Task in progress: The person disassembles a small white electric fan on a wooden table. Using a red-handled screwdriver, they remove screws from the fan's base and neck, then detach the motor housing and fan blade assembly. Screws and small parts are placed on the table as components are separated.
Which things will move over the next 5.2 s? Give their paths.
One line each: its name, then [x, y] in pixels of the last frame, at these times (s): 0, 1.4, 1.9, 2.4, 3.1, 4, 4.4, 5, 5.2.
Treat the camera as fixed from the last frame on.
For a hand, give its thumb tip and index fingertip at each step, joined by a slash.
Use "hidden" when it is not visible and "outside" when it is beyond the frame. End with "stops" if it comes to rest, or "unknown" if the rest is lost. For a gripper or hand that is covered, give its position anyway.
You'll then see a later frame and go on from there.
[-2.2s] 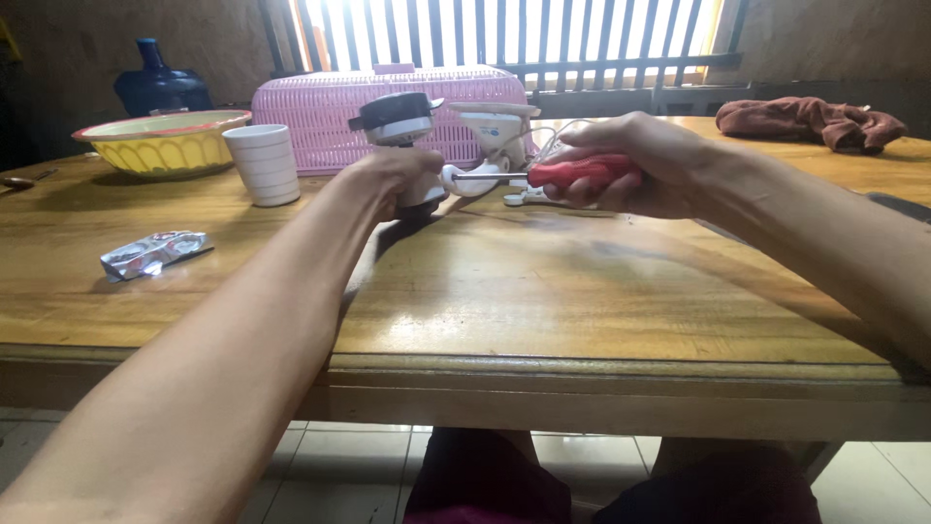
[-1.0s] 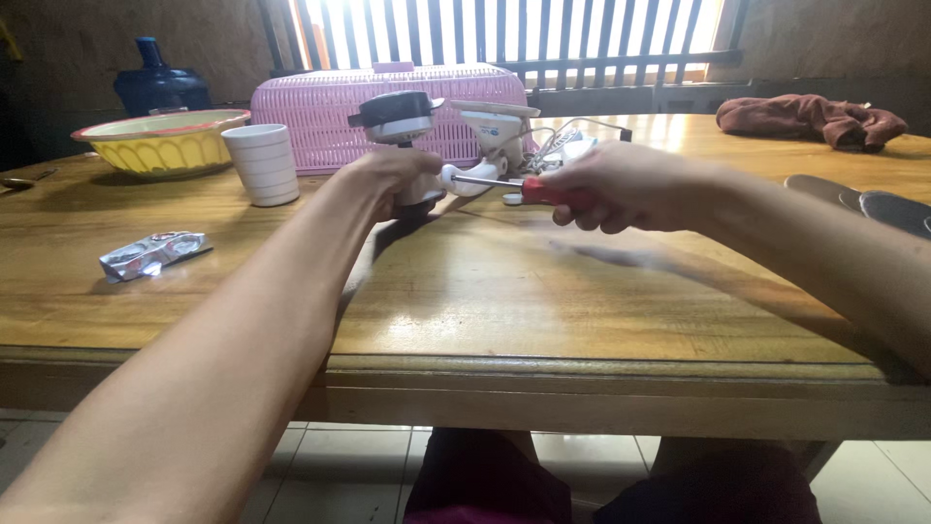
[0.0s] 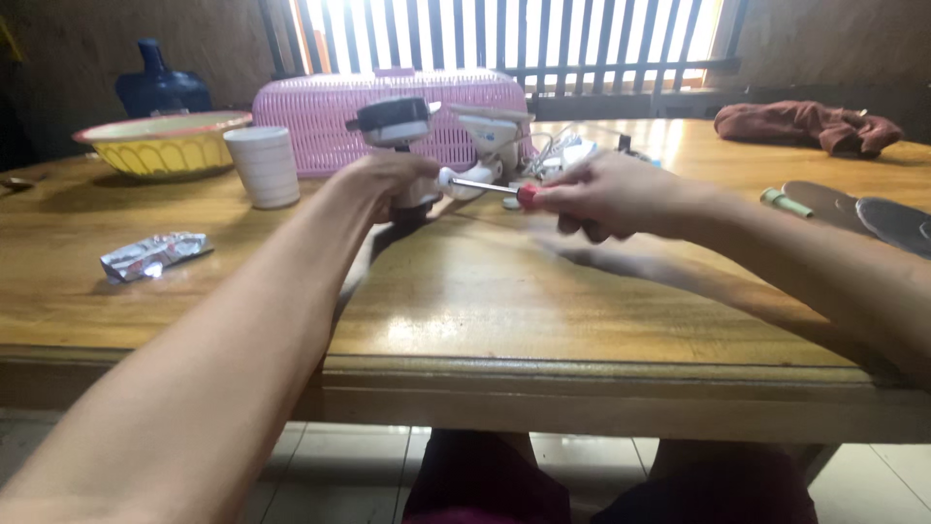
small white clip fan: [442, 166] [443, 172] [441, 169] [443, 166] [446, 166] [458, 166] [485, 160] [487, 180] [498, 183]
red-handled screwdriver: [535, 196] [537, 199] [532, 204] [535, 196] [548, 192] [582, 205] [577, 214] [579, 216] [570, 207]
left hand: [442, 168]/[423, 179] [442, 173]/[425, 186] [454, 171]/[436, 189] [450, 173]/[435, 189] [449, 170]/[444, 180] [470, 140]/[481, 171] [466, 199]/[434, 156] [462, 151]/[442, 179] [492, 179]/[475, 217]
right hand: [545, 201]/[547, 213] [534, 192]/[529, 222] [530, 213]/[529, 208] [538, 200]/[564, 229] [528, 209]/[529, 191] [583, 214]/[584, 208] [572, 225]/[574, 209] [569, 226]/[571, 198] [567, 220]/[570, 206]

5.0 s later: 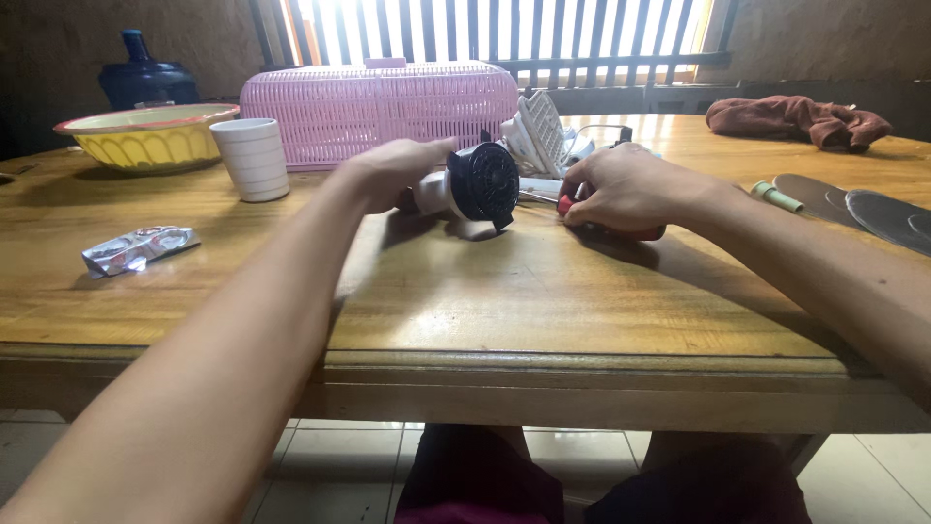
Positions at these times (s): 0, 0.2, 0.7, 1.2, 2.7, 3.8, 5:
small white clip fan: [480, 172] [492, 175] [487, 130] [492, 131] [503, 129] [506, 148] [505, 144]
left hand: [455, 142]/[435, 171] [486, 171]/[469, 210] [441, 148]/[426, 118] [450, 140]/[432, 112] [479, 135]/[468, 97] [479, 120]/[492, 128] [503, 105]/[506, 137]
right hand: [563, 218]/[565, 191] [561, 213]/[564, 199] [554, 210]/[556, 197] [554, 208]/[556, 203] [550, 166]/[550, 168] [530, 99]/[517, 121] [530, 108]/[523, 136]

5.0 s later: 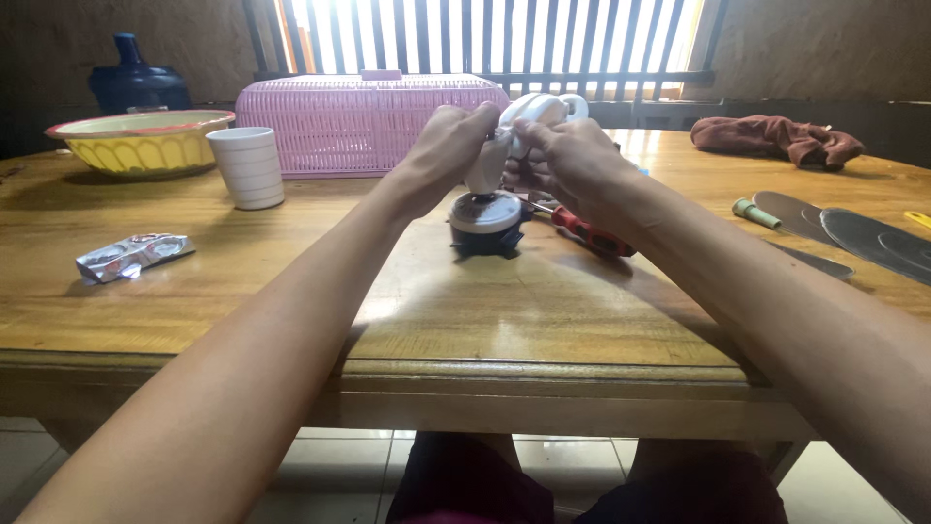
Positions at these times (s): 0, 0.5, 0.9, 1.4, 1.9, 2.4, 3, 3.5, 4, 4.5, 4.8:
small white clip fan: [498, 157] [489, 165] [496, 149] [509, 141] [511, 144] [502, 145] [504, 144] [507, 143] [511, 159] [494, 162] [493, 163]
left hand: [496, 119]/[498, 150] [513, 133]/[512, 139] [528, 157]/[495, 147] [526, 182]/[498, 135] [517, 197]/[497, 142] [508, 194]/[484, 174] [506, 182]/[480, 121] [483, 172]/[483, 144] [521, 146]/[512, 164] [524, 144]/[514, 142] [524, 149]/[502, 146]
right hand: [522, 123]/[515, 149] [515, 128]/[507, 157] [525, 132]/[516, 146] [521, 120]/[520, 143] [524, 139]/[515, 168] [511, 148]/[507, 144] [517, 136]/[505, 112] [517, 137]/[504, 127] [530, 126]/[513, 116] [522, 129]/[508, 110] [520, 138]/[508, 107]

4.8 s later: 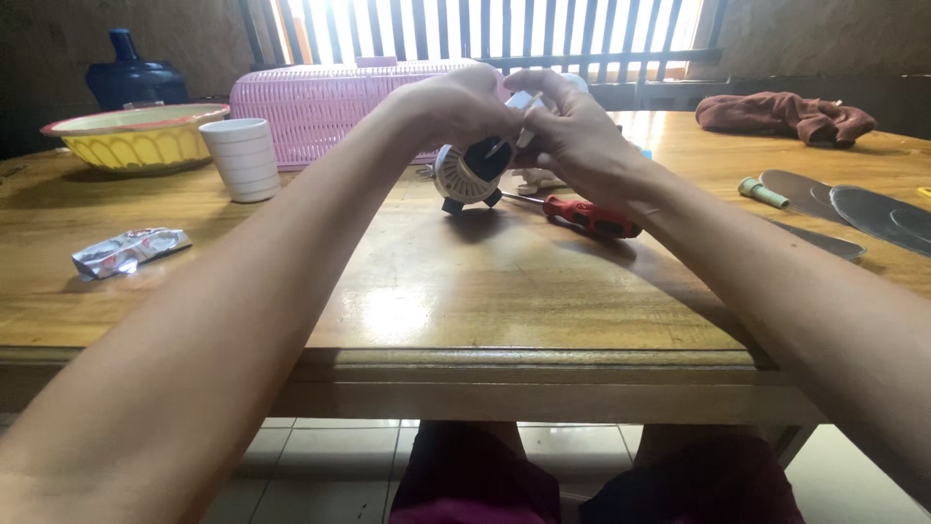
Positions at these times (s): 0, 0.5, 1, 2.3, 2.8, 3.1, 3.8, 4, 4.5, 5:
short metal screw: hidden hidden hidden hidden hidden hidden [475, 97] [471, 77] [525, 163] [535, 184]
left hand: [523, 133]/[500, 131] [518, 127]/[496, 131] [508, 94]/[510, 115] [505, 120]/[502, 97] [514, 124]/[507, 100] [516, 114]/[500, 94] [463, 67]/[474, 79] [458, 47]/[468, 54] [511, 143]/[515, 143] [522, 173]/[523, 176]
right hand: [518, 122]/[506, 90] [516, 119]/[503, 86] [524, 123]/[524, 87] [532, 114]/[527, 69] [526, 112]/[545, 58] [517, 116]/[543, 59] [518, 120]/[513, 67] [511, 111]/[520, 67] [538, 108]/[545, 134] [546, 190]/[542, 185]

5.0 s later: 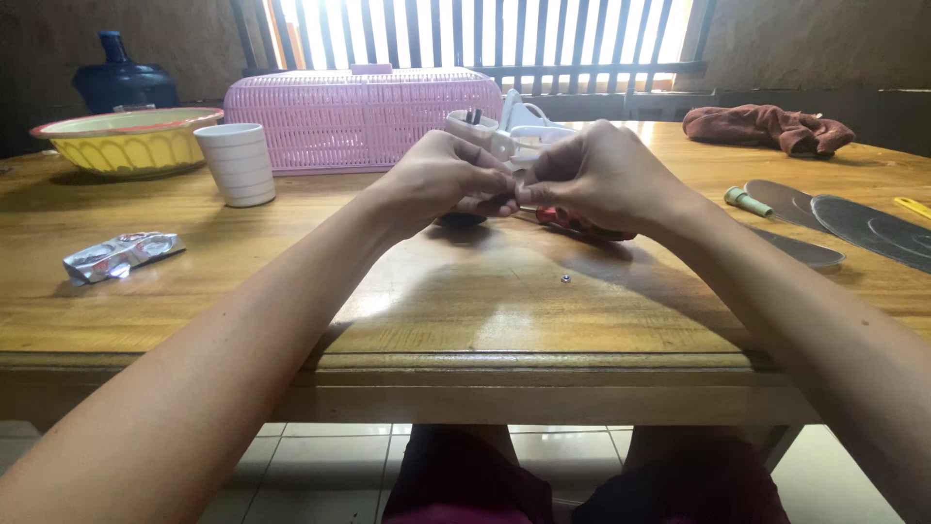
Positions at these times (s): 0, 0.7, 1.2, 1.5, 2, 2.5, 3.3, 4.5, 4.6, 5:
small white clip fan: [495, 143] [495, 143] [512, 152] [510, 153] [449, 140] [433, 134] [427, 124] [440, 126] [430, 126] [446, 130]
red-handled screwdriver: [561, 220] [561, 220] [561, 220] [561, 220] [561, 212] [570, 212] [575, 181] [572, 202] [572, 201] [566, 194]
short metal screw: [519, 192] [536, 276] [552, 277] stops
left hand: [507, 183]/[508, 185] [528, 152]/[532, 165] [557, 140]/[563, 167] [513, 136]/[525, 153] [402, 85]/[413, 105] [409, 94]/[415, 121] [419, 86]/[446, 96] [478, 168]/[423, 97] [468, 159]/[426, 123] [482, 186]/[406, 111]
right hand: [530, 199]/[526, 193] [550, 278]/[543, 276] [558, 287]/[549, 277] [547, 230]/[551, 240] [561, 211]/[560, 186] [568, 213]/[576, 205] [579, 172]/[586, 195] [563, 194]/[578, 217] [561, 196]/[584, 222] [549, 191]/[571, 209]

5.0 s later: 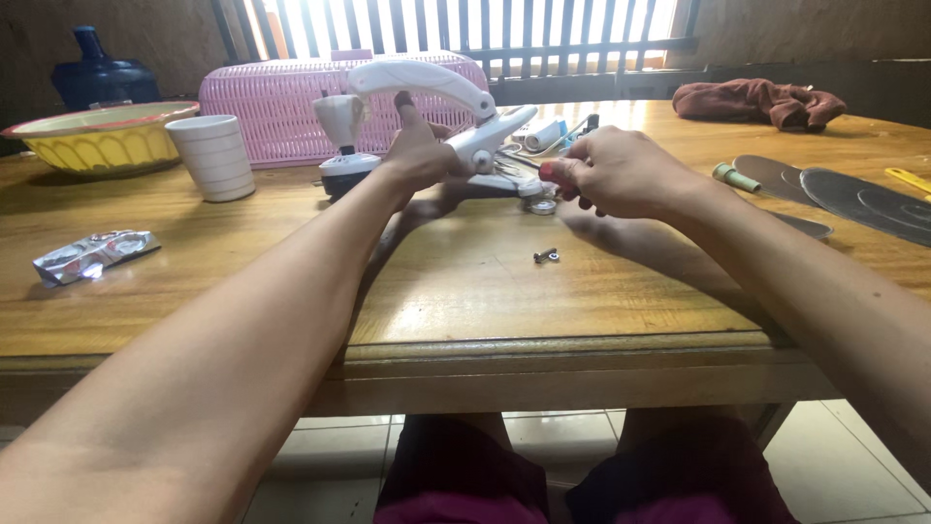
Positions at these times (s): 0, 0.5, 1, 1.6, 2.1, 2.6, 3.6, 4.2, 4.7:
small white clip fan: [429, 109] [419, 105] [424, 99] [426, 104] [415, 103] [393, 115] [418, 118] [422, 124] [428, 126]
red-handled screwdriver: [551, 172] [556, 159] [552, 151] [558, 154] [552, 147] [545, 155] [554, 152] [521, 160] [523, 164]
left hand: [470, 169]/[390, 92] [422, 123]/[391, 90] [420, 119]/[429, 105] [458, 150]/[467, 121] [463, 90]/[463, 104] [452, 90]/[457, 103] [350, 79]/[355, 87] [370, 110]/[388, 112] [373, 126]/[397, 121]
right hand: [537, 171]/[560, 190] [546, 158]/[568, 185] [552, 146]/[558, 162] [553, 149]/[559, 158] [548, 145]/[558, 157] [550, 163]/[552, 164] [551, 148]/[570, 166] [521, 161]/[525, 169] [514, 164]/[526, 184]

